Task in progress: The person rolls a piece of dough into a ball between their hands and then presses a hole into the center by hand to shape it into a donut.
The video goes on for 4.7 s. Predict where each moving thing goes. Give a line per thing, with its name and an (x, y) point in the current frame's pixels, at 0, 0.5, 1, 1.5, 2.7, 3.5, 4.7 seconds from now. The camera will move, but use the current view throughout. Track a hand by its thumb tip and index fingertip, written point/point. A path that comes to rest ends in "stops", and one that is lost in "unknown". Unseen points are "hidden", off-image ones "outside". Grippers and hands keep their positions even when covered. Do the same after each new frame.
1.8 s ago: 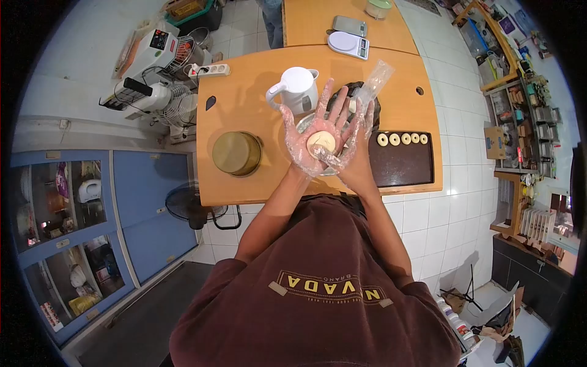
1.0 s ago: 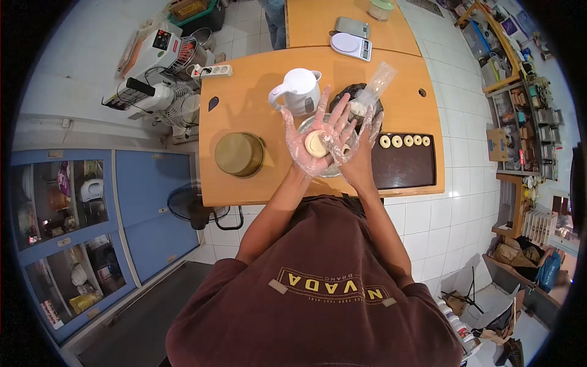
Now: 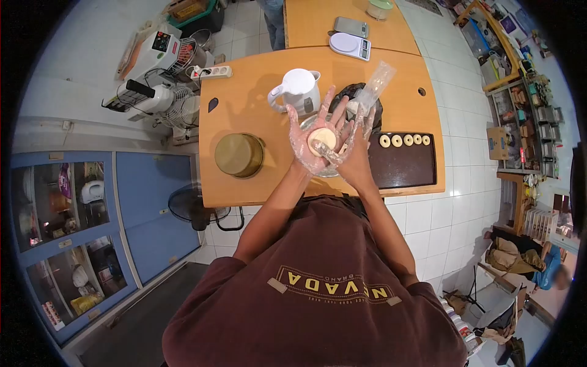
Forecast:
left hand: (283, 106)/(332, 90) (288, 109)/(337, 94) (284, 110)/(337, 94) (278, 113)/(328, 94) (283, 112)/(331, 96) (278, 112)/(328, 94) (287, 112)/(319, 100)
right hand: (317, 147)/(361, 108) (307, 147)/(359, 105) (318, 143)/(362, 105) (317, 143)/(357, 108) (310, 147)/(355, 110) (316, 140)/(353, 113) (309, 167)/(321, 132)

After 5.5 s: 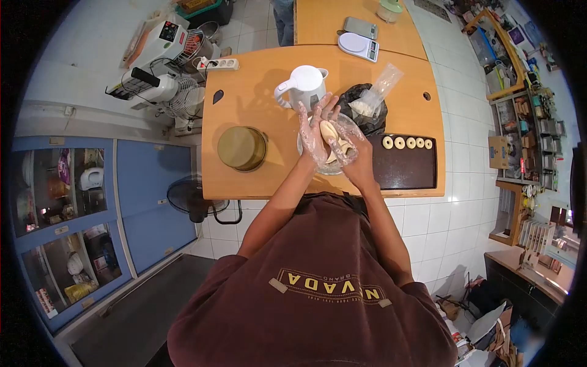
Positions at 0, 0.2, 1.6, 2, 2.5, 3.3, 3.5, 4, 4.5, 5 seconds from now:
small piece of pale dough: (328, 133) (331, 134) (330, 149) (328, 139) (333, 132) (335, 130) (336, 132) (334, 133) (334, 137) (329, 132)
left hand: (297, 104)/(329, 94) (308, 107)/(329, 97) (335, 153)/(336, 122) (326, 141)/(329, 121) (327, 132)/(331, 124) (329, 128)/(333, 119) (332, 130)/(335, 119) (328, 129)/(333, 120) (321, 131)/(334, 124) (319, 126)/(324, 118)
right hand: (332, 142)/(334, 127) (337, 142)/(339, 129) (337, 163)/(337, 134) (337, 152)/(339, 132) (346, 144)/(346, 130) (348, 142)/(348, 124) (349, 139)/(350, 122) (349, 138)/(351, 127) (351, 140)/(350, 129) (349, 144)/(349, 127)

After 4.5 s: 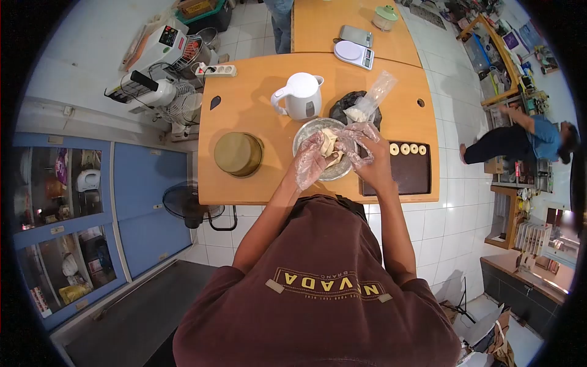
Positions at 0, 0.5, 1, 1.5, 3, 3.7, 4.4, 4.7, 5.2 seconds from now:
small piece of pale dough: (328, 141) (323, 136) (329, 143) (331, 145) (340, 150) (336, 142) (333, 151) (333, 153) (330, 142)
left hand: (316, 136)/(328, 129) (313, 131)/(319, 123) (322, 139)/(326, 129) (326, 147)/(324, 131) (333, 146)/(336, 138) (334, 144)/(332, 130) (322, 143)/(333, 140) (323, 147)/(332, 143) (328, 143)/(329, 132)
right hand: (344, 145)/(344, 133) (343, 148)/(343, 131) (334, 154)/(340, 124) (339, 152)/(340, 129) (348, 163)/(350, 141) (348, 152)/(353, 138) (347, 162)/(346, 142) (345, 158)/(348, 142) (341, 148)/(343, 138)

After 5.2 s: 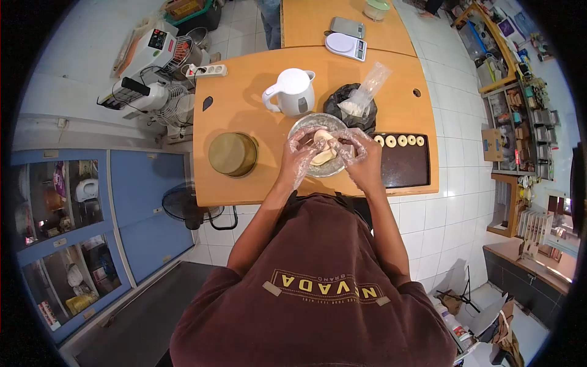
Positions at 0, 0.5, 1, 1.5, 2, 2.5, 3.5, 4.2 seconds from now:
small piece of pale dough: (323, 139) (324, 142) (320, 142) (314, 147) (331, 157) (339, 158) (347, 152) (323, 151)
left hand: (320, 141)/(321, 129) (319, 141)/(323, 132) (318, 136)/(321, 125) (298, 112)/(329, 106) (299, 144)/(324, 97) (294, 166)/(322, 90) (300, 152)/(327, 90) (284, 135)/(304, 79)
right hand: (334, 145)/(336, 135) (336, 148)/(336, 135) (332, 149)/(332, 138) (338, 139)/(344, 108) (373, 129)/(352, 79) (388, 136)/(353, 80) (391, 121)/(362, 81) (370, 148)/(340, 98)

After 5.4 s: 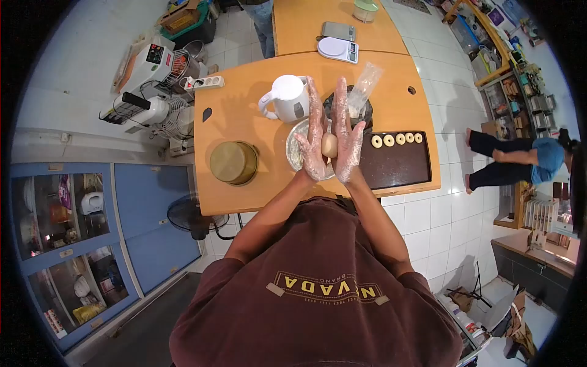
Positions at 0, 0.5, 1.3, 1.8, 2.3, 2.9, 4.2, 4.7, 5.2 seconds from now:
small piece of pale dough: (329, 145) (319, 147) (324, 152) (321, 147) (327, 150) (325, 154) (320, 151) (319, 149) (314, 152)
right hand: (366, 123)/(338, 91) (373, 142)/(336, 100) (372, 152)/(344, 92) unknown

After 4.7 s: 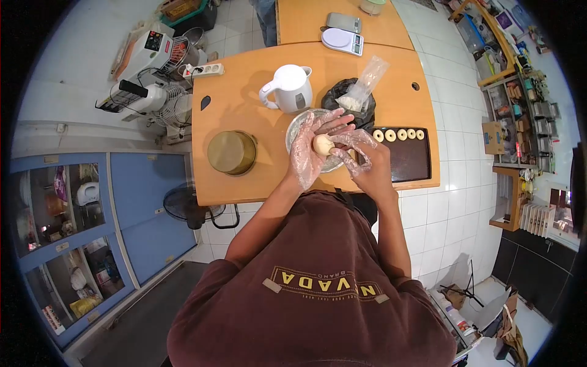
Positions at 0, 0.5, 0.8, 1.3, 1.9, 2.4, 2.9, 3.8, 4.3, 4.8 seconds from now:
small piece of pale dough: (323, 144) (317, 147) (319, 147) (324, 148) (321, 153) stops
left hand: (308, 113)/(341, 111) (306, 113)/(339, 108) (312, 114)/(341, 112) (319, 118)/(344, 118) (315, 117)/(341, 129) (320, 122)/(344, 140) (306, 120)/(340, 124) (301, 129)/(334, 126) stops
right hand: (339, 153)/(340, 139) (336, 153)/(337, 141) (334, 154)/(334, 143) (338, 153)/(340, 142) (346, 163)/(337, 147) (341, 167)/(329, 153) (339, 162)/(339, 143) (334, 167)/(334, 150) (337, 167)/(334, 155) (338, 162)/(335, 150)

